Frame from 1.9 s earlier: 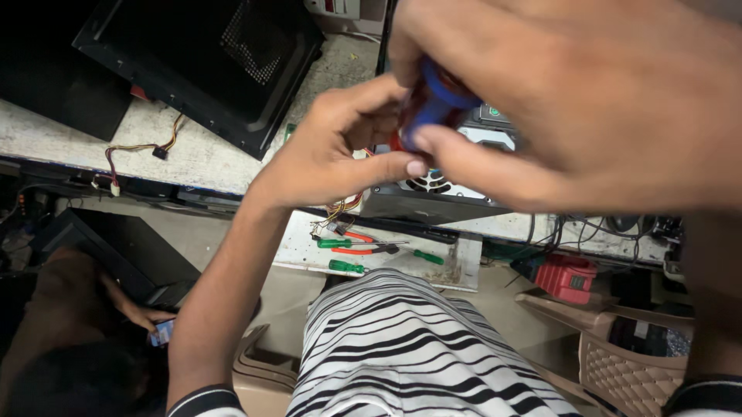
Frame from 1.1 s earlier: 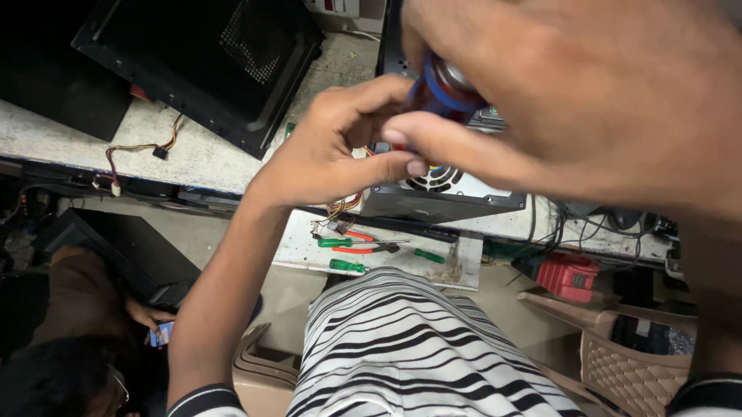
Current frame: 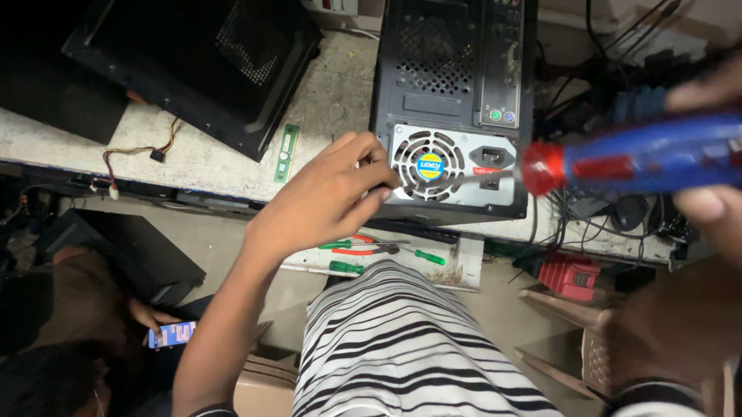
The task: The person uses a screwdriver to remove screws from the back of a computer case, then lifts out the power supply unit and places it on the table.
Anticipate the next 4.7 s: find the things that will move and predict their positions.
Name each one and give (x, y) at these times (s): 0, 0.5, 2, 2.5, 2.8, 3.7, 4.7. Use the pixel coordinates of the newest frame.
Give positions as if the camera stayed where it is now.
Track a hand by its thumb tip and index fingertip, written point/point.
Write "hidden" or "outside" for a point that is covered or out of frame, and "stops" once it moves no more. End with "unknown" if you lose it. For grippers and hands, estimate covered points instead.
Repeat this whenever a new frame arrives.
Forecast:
blue and red screwdriver: (591, 164) (635, 199) (637, 204) (612, 135) (566, 81) (474, 47) (459, 27)
left hand: (384, 195)/(391, 185) (386, 192)/(381, 179) (298, 261)/(295, 251) (297, 237)/(292, 230) (296, 153)/(291, 143) (441, 97)/(451, 43) (427, 94)/(433, 41)
right hand: (663, 186)/(665, 135) (692, 212)/(701, 190) (684, 218)/(696, 197) (671, 154)/(699, 123) (619, 100)/(667, 50) (506, 51)/(526, 18) (483, 49)/outside

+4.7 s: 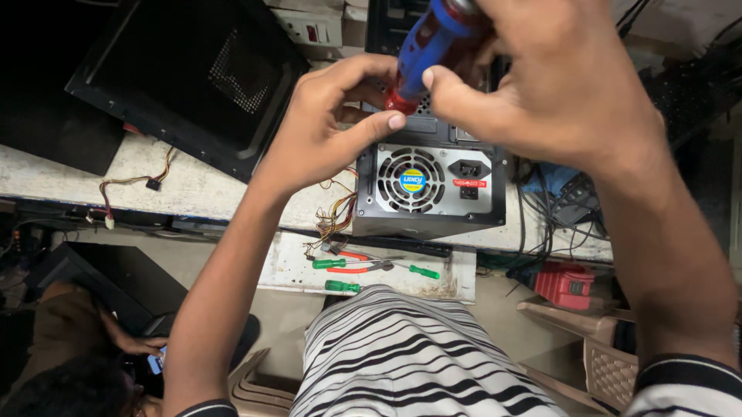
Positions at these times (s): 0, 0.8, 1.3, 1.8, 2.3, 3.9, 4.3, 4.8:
blue and red screwdriver: (422, 60) (386, 40) (393, 52) (397, 42) (396, 54) stops
left hand: (400, 119)/(402, 72) (394, 122)/(388, 81) (399, 116)/(389, 89) (399, 118)/(391, 90) (400, 117)/(392, 91) (402, 118)/(397, 91) (408, 119)/(397, 99) (406, 116)/(399, 93)
right hand: (444, 79)/(461, 33) (351, 47)/outside (377, 70)/(375, 5) (377, 70)/(414, 1) (367, 91)/(426, 8) (402, 81)/outside (385, 88)/outside unknown

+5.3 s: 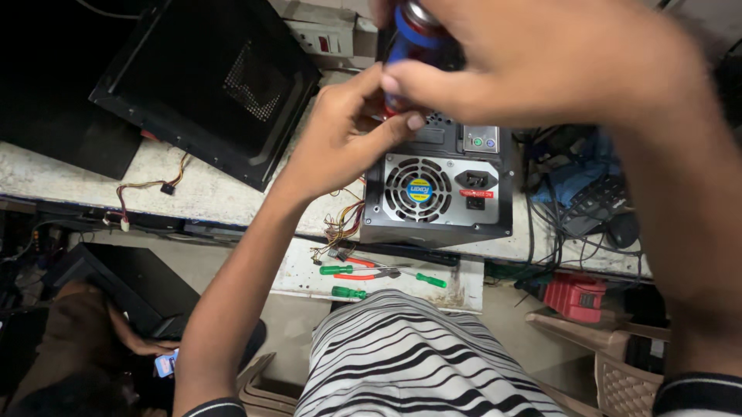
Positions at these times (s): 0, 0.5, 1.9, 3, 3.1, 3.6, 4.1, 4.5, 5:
left hand: (415, 123)/(410, 99) (418, 127)/(413, 106) (420, 119)/(417, 102) (420, 120)/(422, 89) (419, 121)/(420, 89) (420, 124)/(422, 91) (419, 121)/(416, 93) (422, 123)/(414, 95) (414, 134)/(400, 99)

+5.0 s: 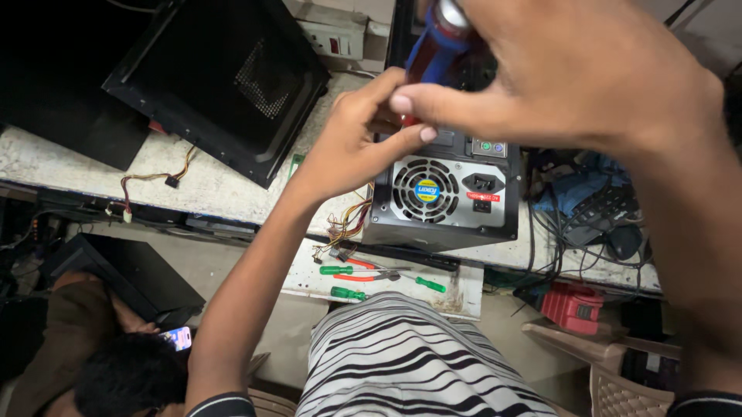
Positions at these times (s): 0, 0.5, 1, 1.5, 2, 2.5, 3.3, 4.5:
blue and red screwdriver: (431, 65) (445, 70) (474, 76) (600, 173) (677, 233) (663, 231) (656, 160) (587, 121)
left hand: (426, 137)/(414, 102) (388, 164)/(393, 143) (388, 151)/(379, 142) (281, 234)/(282, 237) (299, 287)/(294, 284) (303, 286)/(300, 280) (306, 288)/(306, 283) (308, 286)/(308, 284)
right hand: (422, 97)/(457, 18) (443, 97)/(478, 18) (502, 95)/(516, 54) outside/(706, 176) (697, 251)/(671, 233) (686, 235)/(662, 223) (739, 160)/(725, 159) (613, 120)/(646, 77)

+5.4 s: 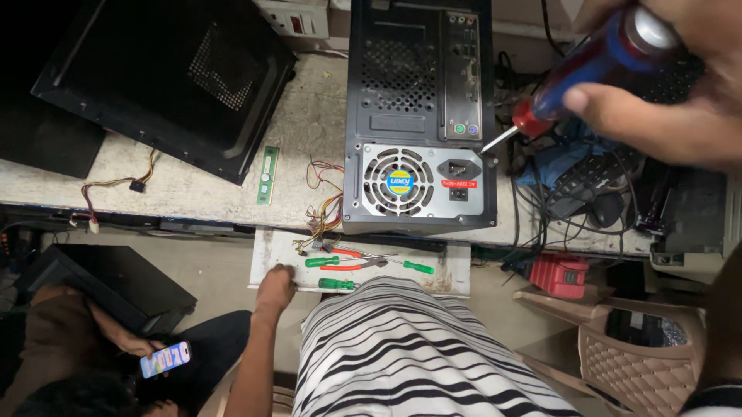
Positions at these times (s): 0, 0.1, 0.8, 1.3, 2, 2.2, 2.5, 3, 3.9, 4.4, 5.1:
blue and red screwdriver: (568, 83) (571, 80) (567, 86) (582, 61) (579, 62) (565, 91) (578, 68) (575, 73) (568, 77) stops
left hand: (291, 279)/(291, 272) (281, 256)/(283, 251) (547, 124)/(564, 61) (554, 130)/(560, 82) (559, 133)/(556, 91) (555, 137)/(557, 90) (557, 138)/(566, 89) (556, 142)/(555, 100) (552, 140)/(551, 99) (552, 142)/(555, 94) (553, 142)/(559, 96)
right hand: (569, 104)/(588, 46) (547, 102)/(559, 59) (561, 82)/(562, 60) (566, 96)/(576, 69) (549, 101)/(588, 70) (566, 88)/(583, 57) (550, 104)/(574, 65) (570, 112)/(584, 62) (552, 109)/(568, 50) (558, 100)/(583, 60) (549, 95)/(579, 58)

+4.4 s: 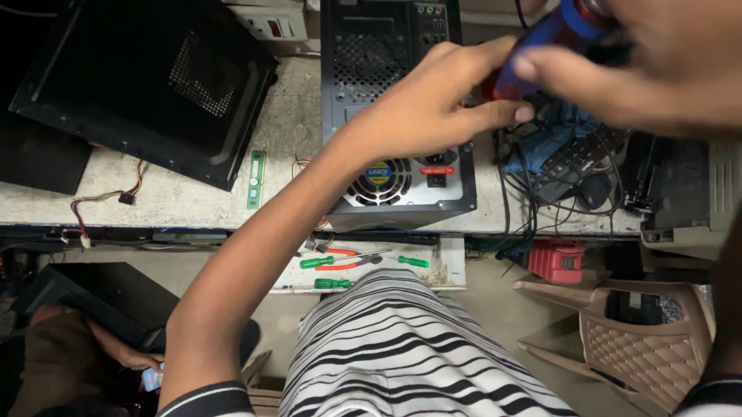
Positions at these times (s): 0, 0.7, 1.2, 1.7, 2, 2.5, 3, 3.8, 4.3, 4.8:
blue and red screwdriver: (537, 49) (537, 50) (539, 49) (541, 49) (534, 67) (533, 70) (532, 68) (542, 45) (536, 44) (537, 54)
right hand: (532, 76)/(554, 34) (520, 70)/(547, 31) (523, 72)/(547, 33) (528, 73)/(547, 33) (537, 67)/(552, 42) (534, 64)/(558, 39) (537, 66)/(559, 37) (528, 67)/outside (529, 76)/(539, 1) (530, 72)/(550, 19)

